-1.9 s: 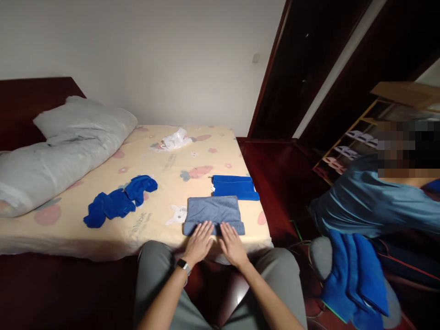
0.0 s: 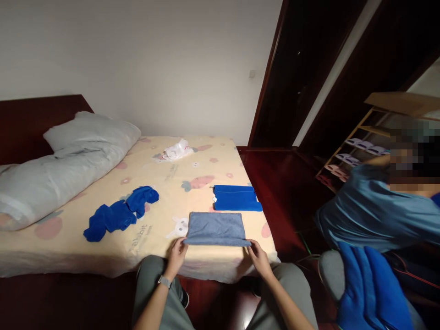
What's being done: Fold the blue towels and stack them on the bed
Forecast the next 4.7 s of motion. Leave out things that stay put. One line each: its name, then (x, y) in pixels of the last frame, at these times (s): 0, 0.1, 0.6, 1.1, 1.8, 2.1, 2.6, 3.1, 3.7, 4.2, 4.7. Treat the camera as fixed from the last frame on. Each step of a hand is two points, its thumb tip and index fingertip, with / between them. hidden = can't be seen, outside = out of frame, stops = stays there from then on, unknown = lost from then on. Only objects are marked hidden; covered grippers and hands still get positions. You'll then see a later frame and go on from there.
grey-blue towel with white lettering: (216, 228) (216, 228) (215, 229) (216, 231) (217, 229) (218, 231) (217, 233) (217, 233) (218, 233) (217, 231) (219, 239)
left hand: (186, 245)/(187, 239) (186, 242)/(186, 237) (186, 241)/(186, 237) (186, 250)/(187, 239) (189, 242)/(188, 238) (187, 242)/(188, 238) (188, 241)/(187, 232) (190, 242)/(191, 231) (200, 248)/(201, 233) (190, 245)/(196, 233) (190, 252)/(197, 241)
right hand: (249, 247)/(245, 241) (248, 245)/(246, 240) (247, 243)/(243, 239) (247, 244)/(244, 240) (248, 243)/(246, 240) (249, 243)/(246, 239) (248, 241)/(246, 237) (248, 241)/(247, 233) (235, 250)/(232, 236) (248, 249)/(238, 235) (252, 255)/(242, 241)

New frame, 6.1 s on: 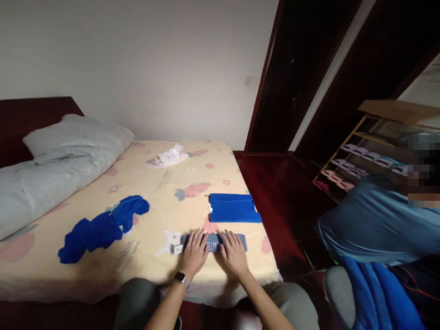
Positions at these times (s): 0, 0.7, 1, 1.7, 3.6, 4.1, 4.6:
grey-blue towel with white lettering: (214, 242) (214, 245) (213, 244) (218, 245) (217, 244) (236, 204) (232, 199)
left hand: (207, 247)/(209, 234) (173, 255)/(172, 248) unknown
right hand: (224, 247)/(221, 234) (255, 244)/(252, 243) (244, 238)/(243, 247) (249, 234)/(249, 234) (243, 235)/(243, 242) (259, 201)/(260, 200) (265, 212)/(266, 210)

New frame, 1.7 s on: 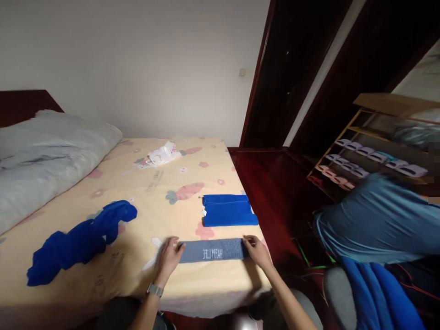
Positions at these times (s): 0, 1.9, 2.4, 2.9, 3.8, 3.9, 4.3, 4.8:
grey-blue towel with white lettering: (212, 250) (212, 249) (231, 205) (227, 199) stops
bright blue towel with white tag: (115, 216) (115, 216) (115, 216) (115, 216) (117, 215) (117, 216) (121, 217) (193, 280)
left hand: (184, 242)/(182, 238) (187, 245)/(182, 255) (204, 200)/(200, 200) (190, 220)/(189, 217) (120, 224)/(114, 224) unknown
right hand: (245, 238)/(245, 236) (239, 239)/(239, 245) (256, 201)/(257, 199) (262, 213)/(262, 210) (254, 274)/(254, 274) (253, 273)/(253, 273) (252, 269)/(250, 271) (206, 312)/(207, 288)

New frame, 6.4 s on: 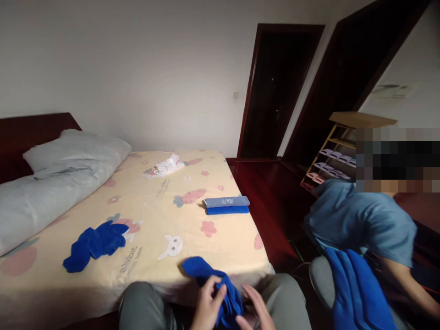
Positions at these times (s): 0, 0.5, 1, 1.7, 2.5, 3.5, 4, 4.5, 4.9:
bright blue towel with white tag: (219, 289) (205, 290) (208, 257) (217, 254) (206, 243) (206, 250) (203, 246) (184, 246) (175, 251)
left hand: (223, 283)/(223, 284) (180, 256)/(179, 255) (170, 245)/(173, 244) (145, 224)/(142, 228) (147, 262)/(145, 268) (269, 274)/(269, 265) (256, 259)/(257, 255) (162, 263)/(161, 266) (139, 281)/(140, 284)

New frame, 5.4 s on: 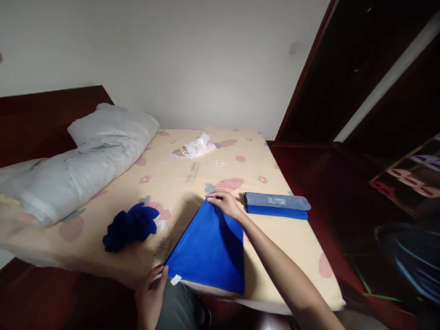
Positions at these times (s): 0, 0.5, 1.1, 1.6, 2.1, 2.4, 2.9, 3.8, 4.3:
bright blue towel with white tag: (212, 250) (284, 302) (260, 249) (254, 253) (258, 266) (256, 265) (255, 255) stops
left hand: (167, 269)/(163, 269) (188, 291)/(181, 282) (225, 203)/(224, 203) (222, 276)/(218, 286) (223, 297)/(213, 297) (223, 298)/(219, 291) (221, 289)/(218, 282) (223, 280)/(218, 273) (221, 279)/(220, 274)
right hand: (207, 200)/(205, 199) (402, 305)/(395, 288) (299, 212)/(295, 208) (295, 300)/(299, 310) (317, 319)/(314, 315) (311, 320)/(301, 307) (308, 303)/(296, 291) (303, 287)/(295, 280) (298, 287)/(292, 279)

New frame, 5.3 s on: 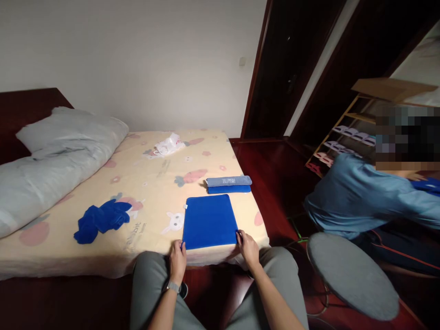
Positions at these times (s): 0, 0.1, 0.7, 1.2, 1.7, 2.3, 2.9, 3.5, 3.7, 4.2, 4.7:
left hand: (184, 244)/(184, 242) (185, 244)/(184, 238) (205, 253)/(206, 238) (185, 250)/(190, 237) (185, 249)/(193, 240) (183, 245)/(187, 238) (182, 242)/(185, 238) (182, 243)/(187, 238) (181, 244)/(187, 239) (183, 242)/(185, 236) (183, 236)/(184, 229)
right hand: (238, 234)/(238, 232) (238, 234)/(238, 232) (217, 249)/(213, 235) (233, 248)/(229, 233) (240, 247)/(231, 235) (238, 243)/(232, 234) (239, 239)/(233, 232) (240, 238)/(234, 231) (240, 236)/(235, 232) (240, 235)/(238, 231) (240, 229)/(238, 227)

